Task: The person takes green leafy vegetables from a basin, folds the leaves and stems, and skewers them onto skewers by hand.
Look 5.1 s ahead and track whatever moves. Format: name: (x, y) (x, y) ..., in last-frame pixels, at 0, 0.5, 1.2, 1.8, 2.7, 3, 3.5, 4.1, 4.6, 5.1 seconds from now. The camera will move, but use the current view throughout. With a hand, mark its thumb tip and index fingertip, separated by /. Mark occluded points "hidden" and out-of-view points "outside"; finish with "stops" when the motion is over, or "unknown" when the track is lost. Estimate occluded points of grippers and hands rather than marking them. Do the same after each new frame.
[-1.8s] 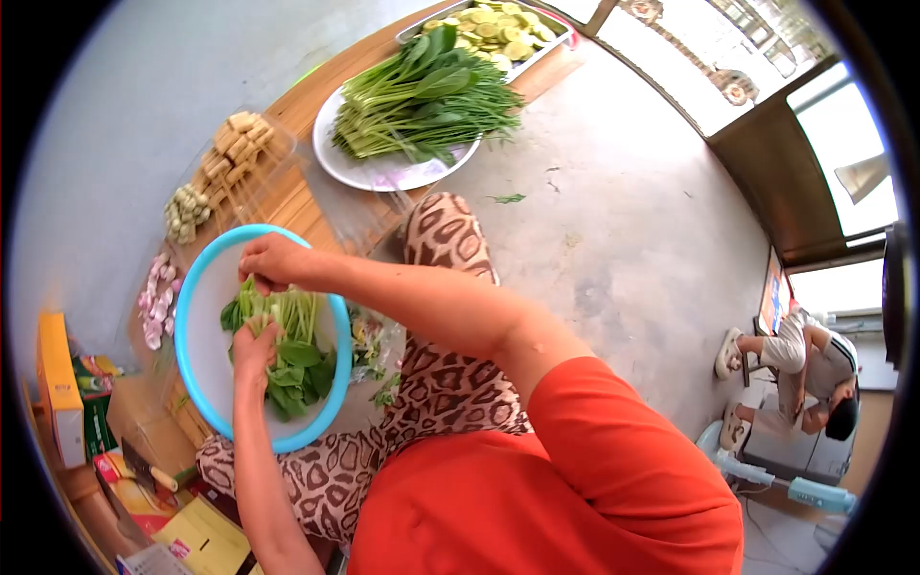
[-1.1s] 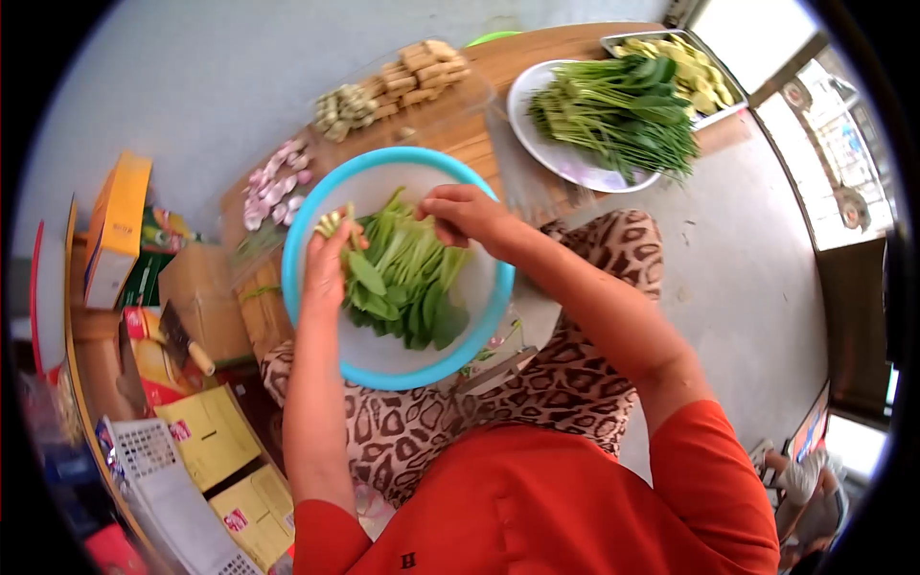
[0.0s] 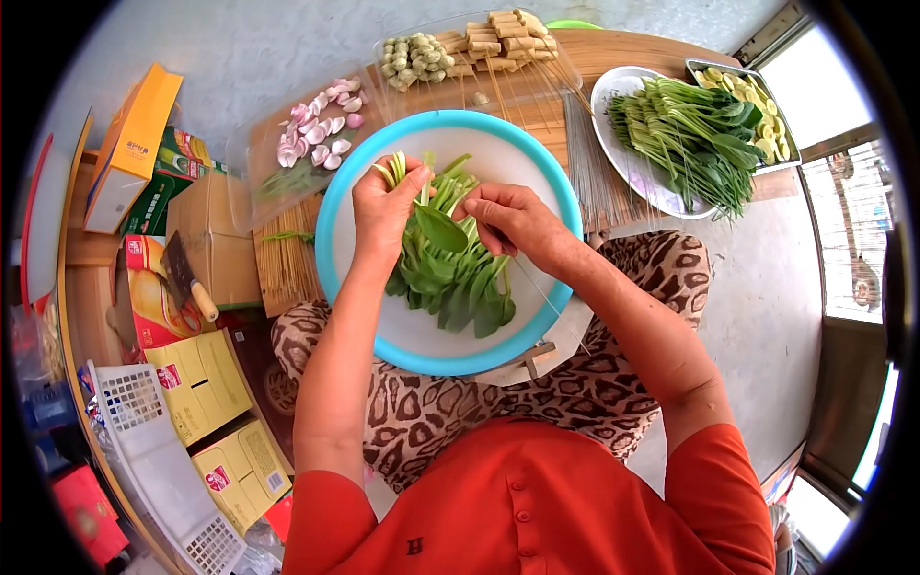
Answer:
thin metal skewer: (523, 273) (519, 280) (535, 252) (533, 261) (517, 275) (518, 274) (514, 269) (519, 268) (515, 243) (510, 279)
bunch of leafy greens: (424, 216) (426, 214) (419, 227) (413, 229) (409, 228) (414, 227) (429, 232) (428, 236) (344, 226) (398, 228)
left hand: (425, 168)/(417, 164) (428, 171)/(420, 169) (423, 175)/(435, 170) (424, 179)/(428, 166) (412, 171)/(418, 172) (415, 170)/(422, 170) (439, 185)/(444, 181) (425, 186)/(425, 175) (320, 161)/(314, 145) (406, 168)/(397, 165)
right hand: (470, 202)/(461, 222) (468, 201)/(460, 222) (498, 162)/(484, 177) (492, 172)/(479, 190) (464, 205)/(457, 225) (462, 204)/(456, 224) (466, 194)/(456, 213) (468, 198)/(457, 215) (482, 178)/(463, 197) (456, 209)/(447, 229)

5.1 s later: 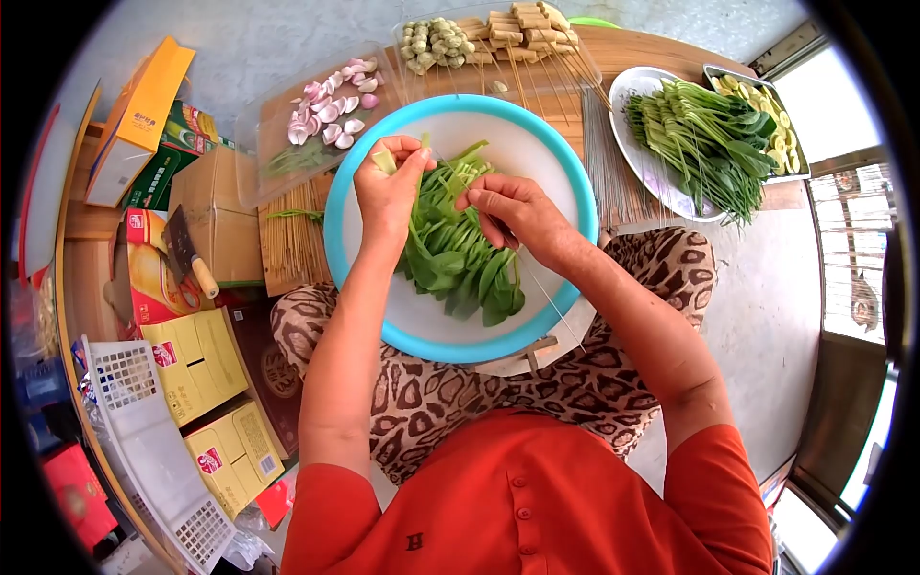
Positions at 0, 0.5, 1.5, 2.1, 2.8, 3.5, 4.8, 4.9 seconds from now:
thin metal skewer: (526, 267) (526, 268) (527, 269) (548, 246) (577, 214) (603, 208) (544, 242) (548, 240)
bunch of leafy greens: (413, 208) (422, 209) (426, 211) (439, 206) (484, 151) (528, 141) (498, 169) (499, 167)
single green leaf stalk: hidden hidden hidden hidden hidden (468, 211) (454, 196) (455, 196)
left hand: (425, 148)/(416, 145) (435, 157)/(427, 153) (428, 157)/(439, 154) (437, 161)/(444, 154) (414, 138)/(429, 128) (445, 177)/(443, 171) (433, 151)/(438, 145) (434, 153)/(439, 145)

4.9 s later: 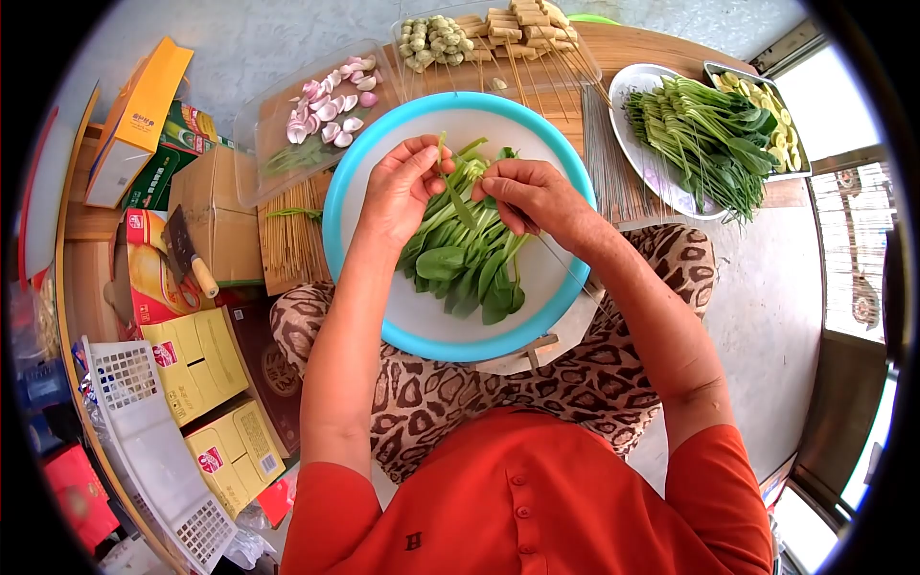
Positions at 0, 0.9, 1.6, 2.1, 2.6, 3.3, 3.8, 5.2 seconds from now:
thin metal skewer: (546, 237) (578, 211) (583, 205) (638, 186) (668, 209) (697, 234) hidden (471, 257)
bunch of leafy greens: (497, 164) (508, 137) (517, 136) (572, 119) (594, 135) (628, 151) (601, 180) (457, 155)
bunch of leafy greens: hidden hidden (475, 261) (459, 222) (455, 221) (451, 215) (422, 235) (429, 296)
left hand: (432, 151)/(437, 143) (447, 155)/(447, 155) (506, 240)/(526, 213) (477, 180)/(483, 171) (456, 168)/(465, 156) (470, 170)/(470, 155) (423, 190)/(420, 173) (417, 237)/(421, 236)

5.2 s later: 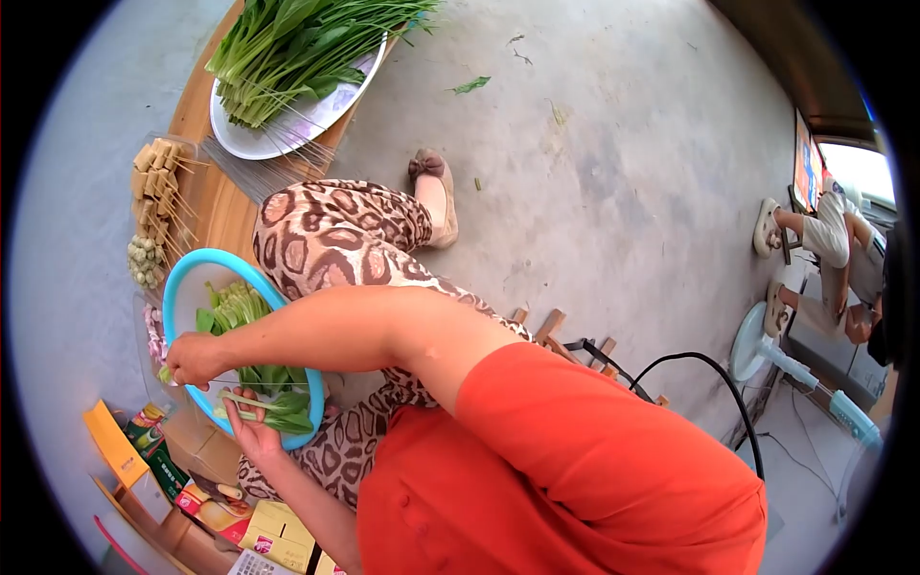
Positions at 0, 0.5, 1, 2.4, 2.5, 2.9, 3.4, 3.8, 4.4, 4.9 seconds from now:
thin metal skewer: (241, 384) (265, 427) (314, 496) (303, 481) (304, 478) (299, 449) (304, 465) (302, 476) stops
bunch of leafy greens: (170, 374) (176, 390) (245, 485) (266, 478) (266, 475) (259, 450) (268, 459) (267, 469) stops
bunch of leafy greens: (270, 408) (262, 424) (262, 489) (272, 489) (275, 484) (281, 465) (285, 467) (281, 475) stops
left hand: (224, 399)/(231, 389) (215, 420)/(217, 404) (220, 490)/(218, 465) (244, 479)/(246, 462) (246, 473)/(247, 454) (243, 457)/(242, 446) (256, 457)/(257, 449) (254, 466)/(254, 454) (245, 464)/(247, 449) (248, 466)/(246, 451)
right hand: (183, 381)/(191, 386) (193, 396)/(195, 394) (254, 486)/(263, 482) (273, 479)/(279, 477) (270, 474)/(277, 472) (262, 445)/(272, 446) (274, 460)/(282, 460) (275, 471)/(283, 471) stops

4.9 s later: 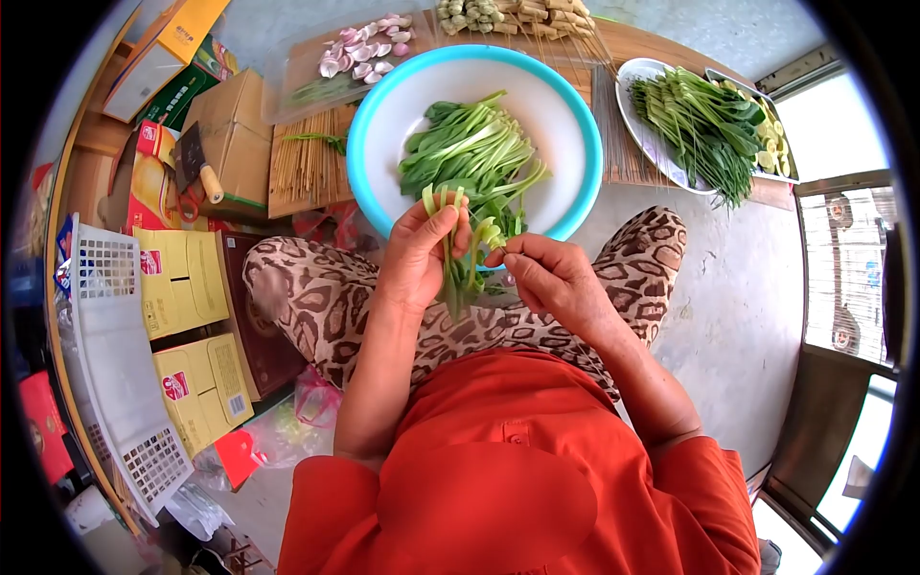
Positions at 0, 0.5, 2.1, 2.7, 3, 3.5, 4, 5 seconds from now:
thin metal skewer: (556, 299) (560, 296) (559, 308) (569, 302) (558, 301) (557, 302) (565, 296) (584, 282)
left hand: (450, 207)/(460, 199) (450, 210)/(461, 199) (460, 218)/(476, 204) (440, 198)/(456, 180) (462, 202)/(487, 195) (467, 208)/(489, 201) (469, 213)/(492, 203) (512, 214)/(516, 205)

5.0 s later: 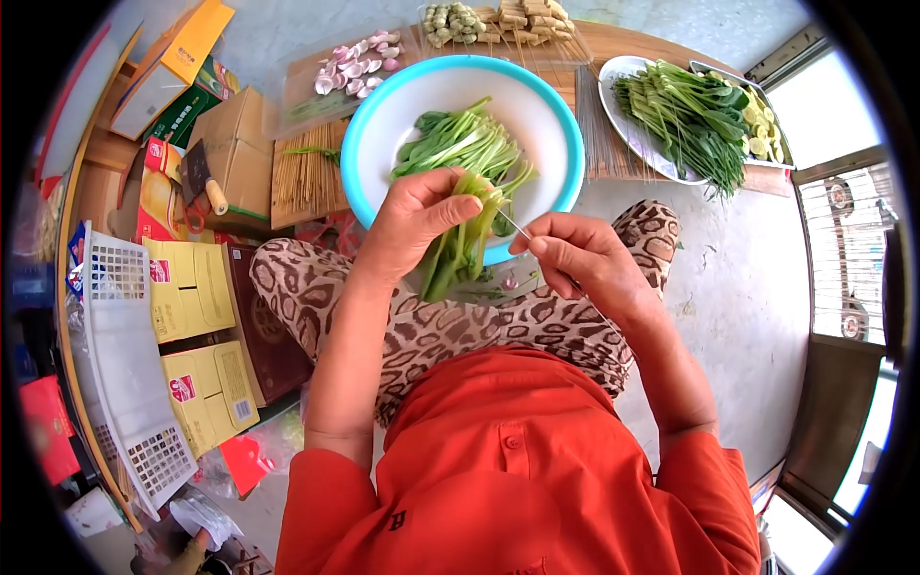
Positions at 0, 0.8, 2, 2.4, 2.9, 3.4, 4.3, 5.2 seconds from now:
thin metal skewer: (553, 262) (653, 261) (667, 271) (663, 279) (649, 286) (616, 287) (566, 290) (576, 274)
bunch of leafy greens: (466, 230) (575, 201) (632, 196) (626, 199) (617, 201) (572, 190) (496, 212) (496, 209)
bunch of leafy greens: hidden hidden (450, 165) (452, 169) (408, 131) (420, 163) (436, 197) (425, 206)
left hand: (479, 202)/(487, 196) (512, 153)/(522, 141) (479, 151)/(473, 143) (482, 161)/(473, 151) (429, 94)/(414, 84) (431, 116)/(420, 109) (453, 155)/(439, 148) (426, 154)/(425, 152)
right hand: (536, 240)/(519, 255) (636, 214)/(617, 223) (669, 223)/(653, 225) (659, 230)/(642, 235) (644, 234)/(625, 241) (596, 235)/(570, 239) (527, 238)/(508, 247) (544, 224)/(525, 236)

